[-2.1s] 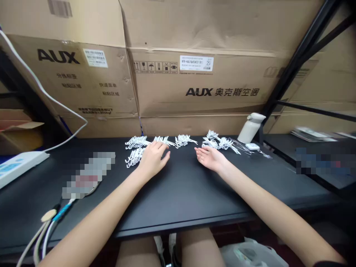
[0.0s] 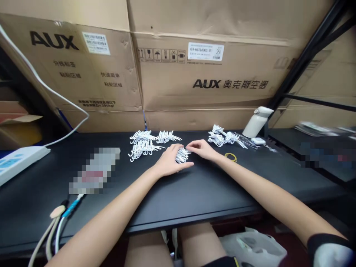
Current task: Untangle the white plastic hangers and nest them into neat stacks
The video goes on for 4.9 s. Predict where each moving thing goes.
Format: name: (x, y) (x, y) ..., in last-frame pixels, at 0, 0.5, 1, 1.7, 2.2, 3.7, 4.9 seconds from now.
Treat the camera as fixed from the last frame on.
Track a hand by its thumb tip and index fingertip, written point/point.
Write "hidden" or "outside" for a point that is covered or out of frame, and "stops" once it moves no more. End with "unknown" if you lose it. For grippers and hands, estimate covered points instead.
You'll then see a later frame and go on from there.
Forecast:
nested stack of white hangers: hidden hidden (194, 158) (192, 150) (185, 147) (185, 148) (188, 148)
white plastic hanger: hidden hidden hidden hidden hidden (195, 160) (190, 150)
left hand: (191, 164)/(185, 147) (188, 166)/(188, 152) (189, 163)/(189, 154) (195, 158)/(193, 152) (190, 148)/(188, 149) (188, 150)/(186, 151) (190, 149)/(187, 152)
right hand: (187, 148)/(186, 150) (191, 160)/(191, 160) (197, 157)/(198, 159) (196, 155)/(193, 157) (198, 148)/(197, 148) (205, 160)/(204, 162) (199, 151)/(198, 153)

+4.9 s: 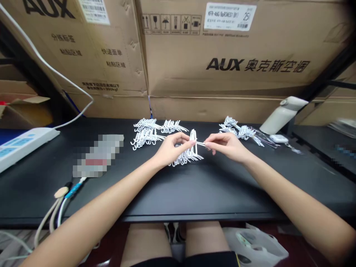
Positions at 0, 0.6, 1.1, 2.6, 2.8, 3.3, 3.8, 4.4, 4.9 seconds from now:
white plastic hanger: hidden hidden hidden (198, 156) (213, 157) (202, 144) (202, 141) (198, 143) hidden
left hand: (195, 143)/(192, 145) (195, 144)/(193, 142) (195, 142)/(194, 141) (196, 150)/(194, 145) (197, 150)/(194, 145) (197, 151)/(195, 144) (196, 147)/(193, 140) (198, 147)/(195, 136) (195, 141)/(192, 134)
right hand: (206, 145)/(204, 148) (204, 149)/(202, 149) (204, 145)/(203, 147) (204, 158)/(205, 160) (219, 157)/(221, 158) (207, 149)/(207, 150) (208, 141)/(206, 143) (203, 148)/(201, 147) (210, 136)/(205, 140)

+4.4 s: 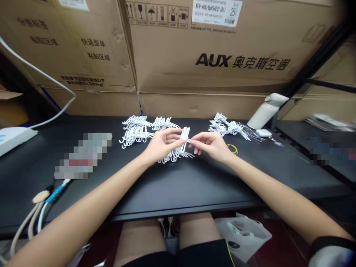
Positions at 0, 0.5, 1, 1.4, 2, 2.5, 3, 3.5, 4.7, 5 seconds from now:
nested stack of white hangers: (185, 138) (180, 134) (186, 141) (185, 140) (185, 138) (185, 139) (187, 141) (187, 142) (184, 139) (171, 129)
white plastic hanger: hidden hidden hidden (197, 148) (192, 139) (189, 139) hidden hidden hidden hidden
left hand: (188, 143)/(185, 132) (184, 137)/(182, 130) (189, 148)/(190, 138) (189, 147)/(188, 140) (188, 146)/(188, 137) (188, 146)/(187, 137) (190, 150)/(189, 139) (191, 147)/(190, 138) (188, 141)/(187, 132) (178, 125)/(177, 126)
right hand: (193, 143)/(191, 143) (199, 131)/(195, 136) (187, 154)/(189, 155) (205, 149)/(207, 150) (199, 144)/(200, 146) (193, 146)/(194, 148) (190, 148)/(192, 151) (189, 147)/(191, 150) (194, 142)/(190, 147) (190, 144)/(189, 145)

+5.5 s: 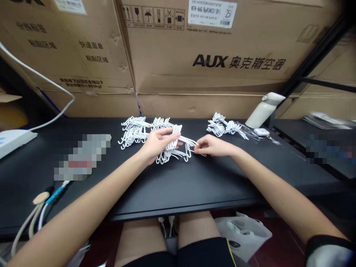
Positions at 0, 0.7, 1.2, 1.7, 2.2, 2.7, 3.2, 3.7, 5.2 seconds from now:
white plastic hanger: (187, 152) (188, 139) (184, 139) hidden hidden hidden hidden hidden hidden
white plastic hanger: hidden hidden hidden hidden hidden hidden hidden (185, 155) (188, 128)
right hand: (196, 154)/(197, 155) (194, 144)/(195, 145) (190, 145)/(191, 148) (189, 147)/(190, 148) (191, 140)/(190, 143) (190, 153)/(190, 155) (189, 153)/(190, 155) (196, 156)/(197, 159) (197, 134)/(196, 136)

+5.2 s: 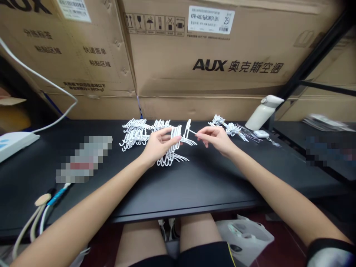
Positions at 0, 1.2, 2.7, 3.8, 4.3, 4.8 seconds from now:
white plastic hanger: (188, 130) (182, 140) hidden hidden hidden hidden
white plastic hanger: hidden hidden (177, 157) (196, 121) (186, 132) (185, 133)
right hand: (197, 136)/(196, 138) (190, 146)/(190, 149) (186, 154)/(187, 156) (205, 125)/(205, 129) (196, 133)/(197, 137) (195, 135)/(196, 139)

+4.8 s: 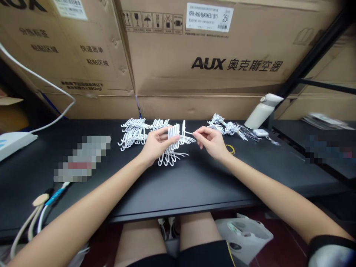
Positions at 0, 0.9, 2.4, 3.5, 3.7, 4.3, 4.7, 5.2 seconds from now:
nested stack of white hangers: (174, 136) (177, 137) (177, 147) (186, 156) (188, 160) (184, 165) (184, 164) (178, 161)
left hand: (181, 138)/(178, 130) (182, 141)/(181, 131) (189, 140)/(187, 138) (199, 162)/(194, 147) (202, 169)/(196, 151) (195, 150)/(195, 153) (196, 149)/(197, 150) (188, 139)/(188, 148)
right hand: (193, 134)/(194, 138) (190, 141)/(188, 144) (188, 152)/(187, 155) (211, 152)/(209, 166) (201, 158)/(207, 171) (197, 165)/(201, 180) (196, 163)/(197, 178) (226, 179)/(207, 173)

